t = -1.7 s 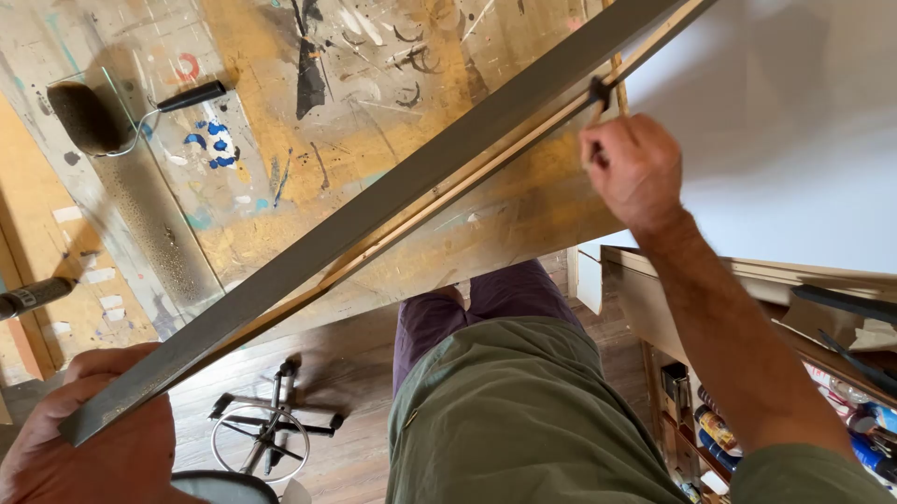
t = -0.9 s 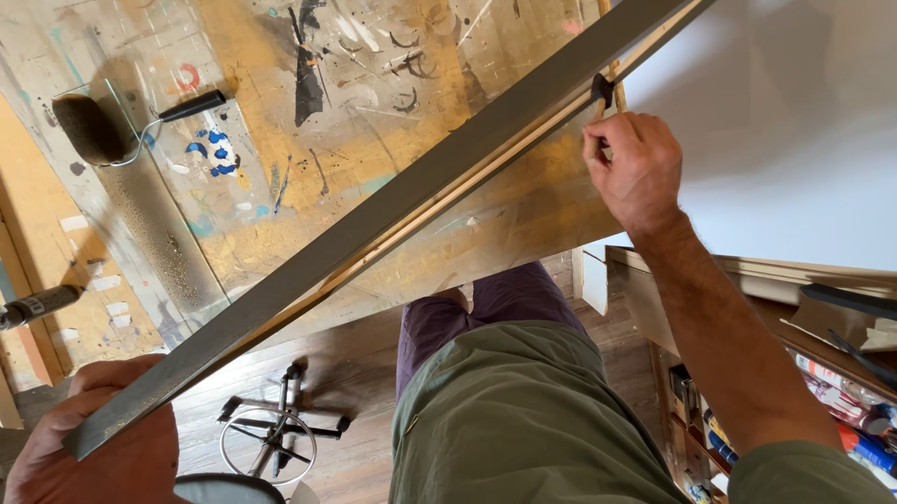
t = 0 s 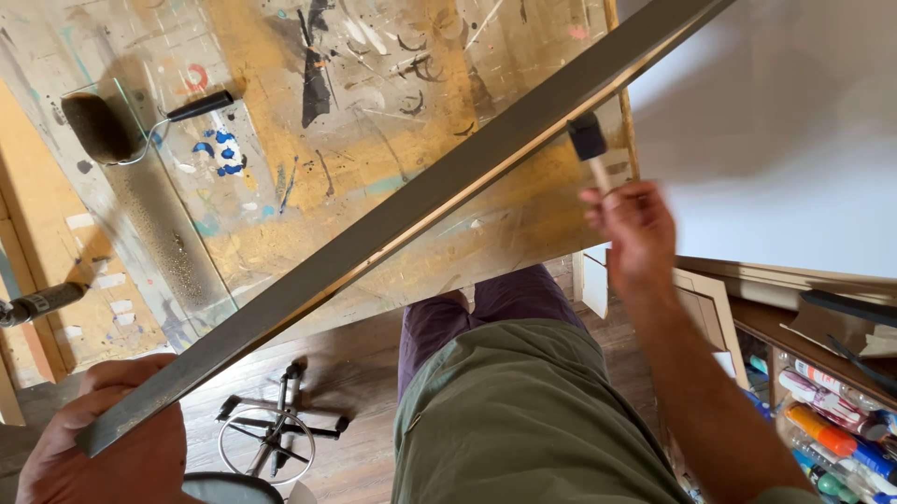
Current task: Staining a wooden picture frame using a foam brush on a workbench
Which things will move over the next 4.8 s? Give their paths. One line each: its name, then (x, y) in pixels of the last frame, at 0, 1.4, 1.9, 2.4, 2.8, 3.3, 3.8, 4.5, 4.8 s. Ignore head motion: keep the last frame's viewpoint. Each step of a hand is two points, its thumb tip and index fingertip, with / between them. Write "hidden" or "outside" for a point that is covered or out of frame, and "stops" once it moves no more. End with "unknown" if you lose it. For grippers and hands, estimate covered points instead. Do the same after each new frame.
gray-stained wooden picture frame: (413, 203) (395, 197) (391, 192) (377, 167) (375, 155) (372, 168) (344, 127) (352, 175) (377, 204)
black foam brush with wooden handle: (596, 161) (590, 123) (596, 114) (623, 146) (664, 54) (651, 64) (504, 261) (528, 332) (544, 340)
left hand: (171, 360)/(155, 397) (101, 403)/(129, 403) (108, 366)/(126, 396) outside/(85, 374) outside/(99, 364) outside/(106, 376) outside/(41, 333) outside/(121, 229) (77, 351)/(179, 283)
right hand: (607, 198)/(613, 193) (578, 135)/(565, 133) (582, 128)/(573, 121) (586, 193)/(587, 175) (629, 93)/(633, 77) (666, 45)/(676, 20) (493, 288)/(485, 281) (514, 354)/(510, 354) (530, 366)/(522, 359)

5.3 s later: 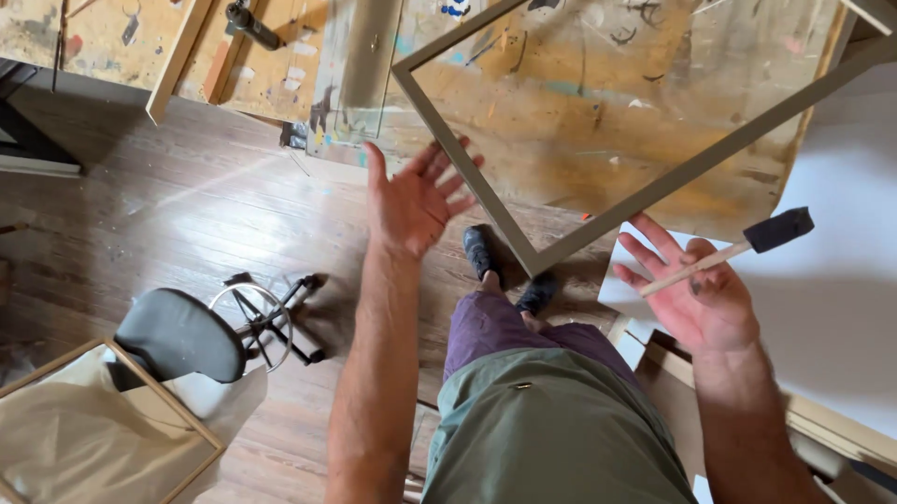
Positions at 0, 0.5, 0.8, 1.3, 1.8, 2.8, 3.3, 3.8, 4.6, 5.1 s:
gray-stained wooden picture frame: (659, 77) (706, 102) (680, 42) outside (428, 41) (443, 37) (460, 11) outside outside outside
black foam brush with wooden handle: (732, 251) (766, 215) (760, 202) (573, 211) (317, 98) (405, 3) (382, 27) (451, 12) outside outside
left hand: (358, 146)/(445, 142) (403, 207)/(503, 191) (381, 193)/(477, 169) (346, 149)/(400, 144) (378, 148)/(393, 139) (384, 161)/(421, 107) (387, 172)/(426, 113) (363, 155)/(398, 100) (330, 119)/(394, 72) (333, 130)/(395, 86)
right hand: (693, 281)/(691, 258) (718, 252)/(706, 232) (712, 238)/(704, 218) (575, 234)/(580, 227) (332, 133)/(324, 129) outside/(403, 1) (390, 22)/(391, 22) (481, 11)/(475, 6) outside outside

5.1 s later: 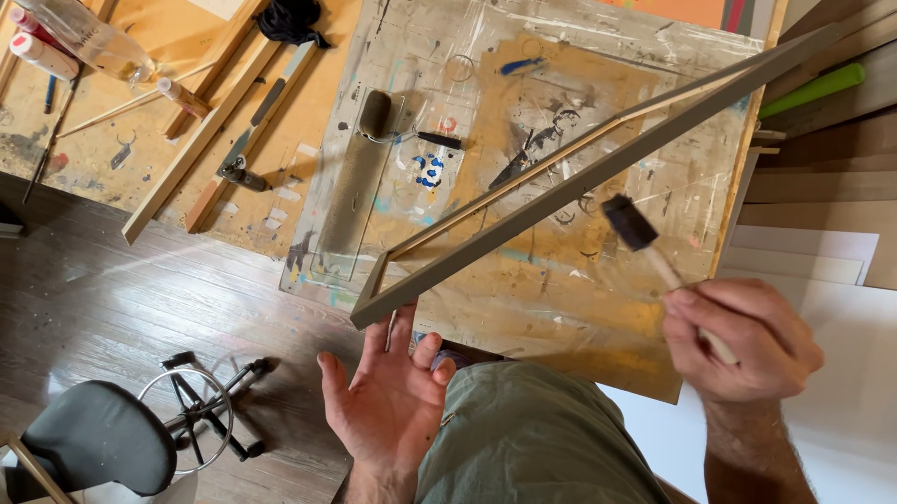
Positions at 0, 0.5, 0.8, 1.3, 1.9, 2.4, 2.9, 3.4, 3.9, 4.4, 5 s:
gray-stained wooden picture frame: (603, 171) (608, 175) (607, 177) (613, 181) (609, 184) (611, 185) (614, 183) (609, 183) (619, 193) (585, 230) (569, 246)
black foam brush with wooden handle: (662, 266) (635, 254) (635, 285) (723, 212) (562, 335) (579, 279) (755, 213) (717, 224) (765, 197) (706, 173) (691, 168)
left hand: (323, 354)/(382, 322) (327, 359)/(390, 331) (326, 361)/(387, 334) (329, 363)/(394, 336) (331, 365)/(395, 337) (331, 364)/(395, 339) (334, 363)/(395, 340) (332, 359)/(396, 333) (336, 367)/(404, 339) (340, 368)/(393, 369) (389, 372)/(396, 360)
right hand: (673, 293)/(684, 298) (648, 276)/(654, 279) (650, 324)/(657, 324) (734, 224)/(742, 210) (572, 369)/(559, 356) (602, 332)/(583, 317) (842, 230)/(815, 219) (756, 236)/(743, 227) (800, 216)/(789, 214) (767, 221)/(733, 221) (741, 226)/(725, 226)

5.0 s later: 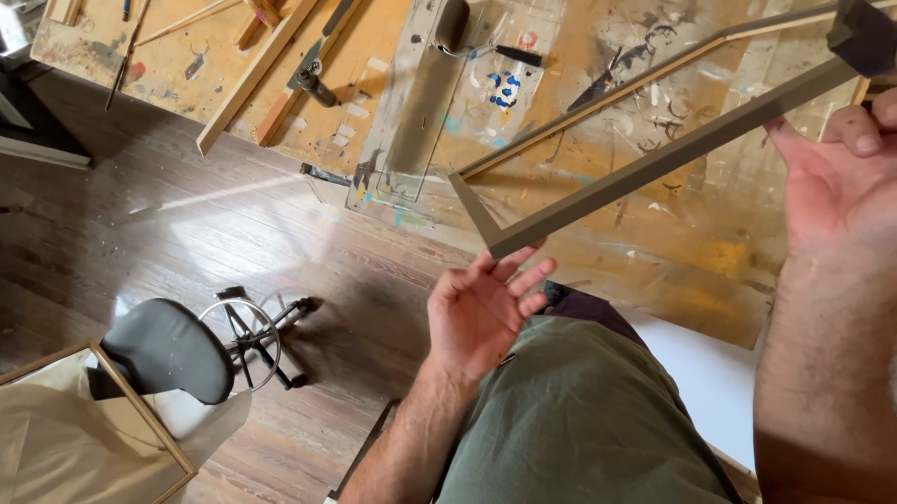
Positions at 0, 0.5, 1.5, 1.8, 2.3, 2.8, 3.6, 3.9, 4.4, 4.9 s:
gray-stained wooden picture frame: (708, 137) (696, 122) (686, 113) (676, 117) (670, 133) (657, 137) (557, 148) (547, 143) (552, 132) (634, 66)
black foam brush with wooden handle: (869, 49) (850, 30) (674, 215) (627, 230) (638, 252) (689, 227) (441, 113) (442, 108) (506, 106) (735, 186)
left hand: (483, 275)/(495, 260) (483, 270)/(508, 239) (470, 256)/(496, 227) (470, 258)/(498, 232) (474, 268)/(506, 238) (475, 268)/(504, 238) (463, 262)/(507, 246) (457, 254)/(506, 238) (454, 245)/(496, 226) (448, 224)/(478, 186)
right hand: outside outside/(891, 94) (713, 235)/(721, 222) (664, 246)/(661, 241) (692, 263)/(674, 257) (702, 234)/(702, 220) (448, 115)/(447, 108) (452, 108)/(449, 101) (520, 104)/(518, 101) (792, 210)/(793, 189)

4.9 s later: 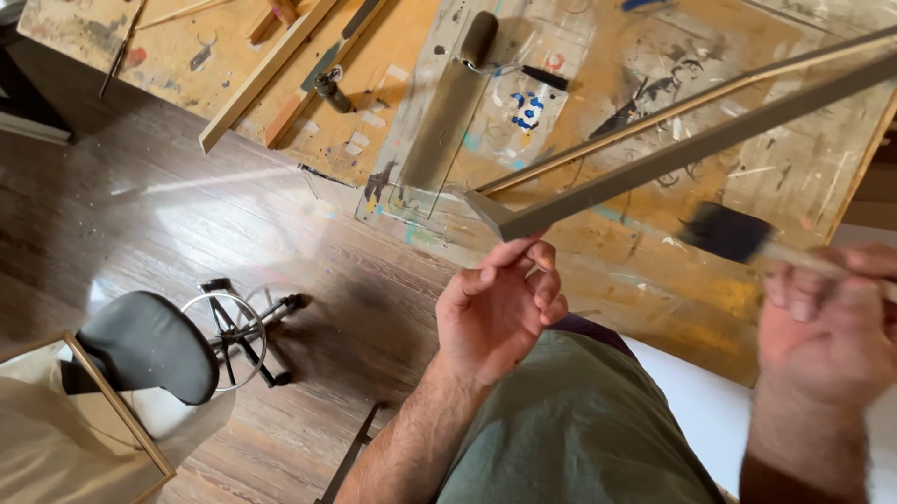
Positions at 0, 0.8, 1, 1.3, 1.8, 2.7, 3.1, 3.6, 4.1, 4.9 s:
gray-stained wooden picture frame: (715, 140) (728, 140) (727, 141) (727, 147) (723, 152) (725, 155) (729, 157) (729, 152) (724, 154) (720, 155)
black foam brush with wooden handle: (785, 255) (723, 222) (723, 219) (715, 221) (726, 221) (738, 227) (730, 233) (712, 230) (760, 213) (724, 181)
left hand: (493, 276)/(530, 241) (498, 277)/(540, 238) (497, 278)/(538, 241) (499, 282)/(539, 248) (500, 285)/(546, 243) (501, 289)/(545, 251) (502, 290)/(543, 256) (502, 287)/(549, 244) (501, 287)/(545, 246) (503, 286)/(552, 244)
right hand: (844, 287)/(849, 268) (748, 232)/(768, 221) (745, 224)/(757, 214) (736, 224)/(747, 212) (752, 225)/(764, 218) (766, 235)/(779, 225) (751, 239)/(768, 229) (730, 238)/(745, 224) (796, 219)/(805, 213) (627, 255)/(655, 225)

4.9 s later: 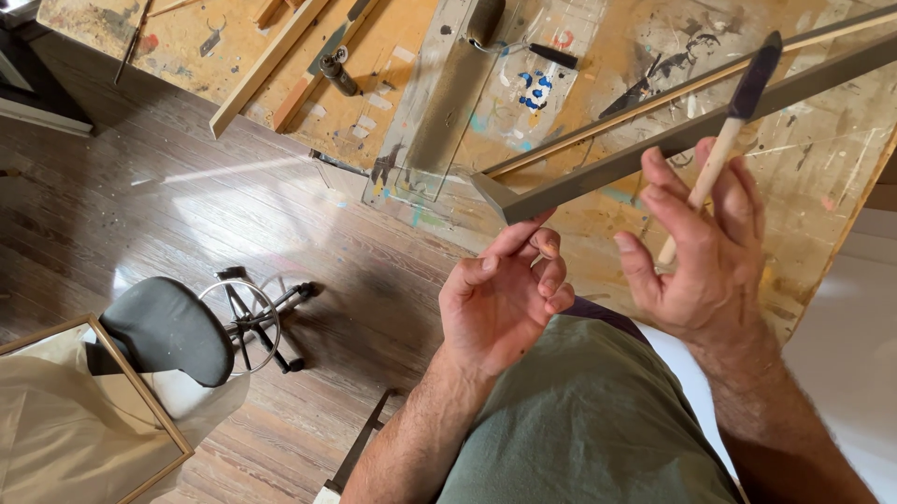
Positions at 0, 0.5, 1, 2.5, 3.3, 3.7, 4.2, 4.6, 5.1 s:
gray-stained wooden picture frame: (715, 123) (724, 123) (715, 126) (804, 106) (806, 96) (686, 151) (637, 169) (629, 159) (799, 52)
black foam brush with wooden handle: (720, 151) (673, 167) (719, 147) outside (835, 199) (583, 137) (479, 109) (513, 109) (755, 226)
left hand: (495, 262)/(545, 219) (496, 264)/(542, 226) (495, 265)/(540, 224) (512, 276)/(551, 241) (509, 276)/(546, 242) (510, 294)/(543, 250) (515, 295)/(554, 276) (507, 285)/(546, 243) (496, 246)/(530, 205)
right hand: (622, 231)/(650, 199) (589, 246)/(613, 213) (607, 225)/(645, 191) (818, 183)/outside (805, 253)/(797, 231) (605, 141)/(594, 134) (493, 110)/(489, 101) (539, 107)/(532, 105) (784, 250)/(779, 231)

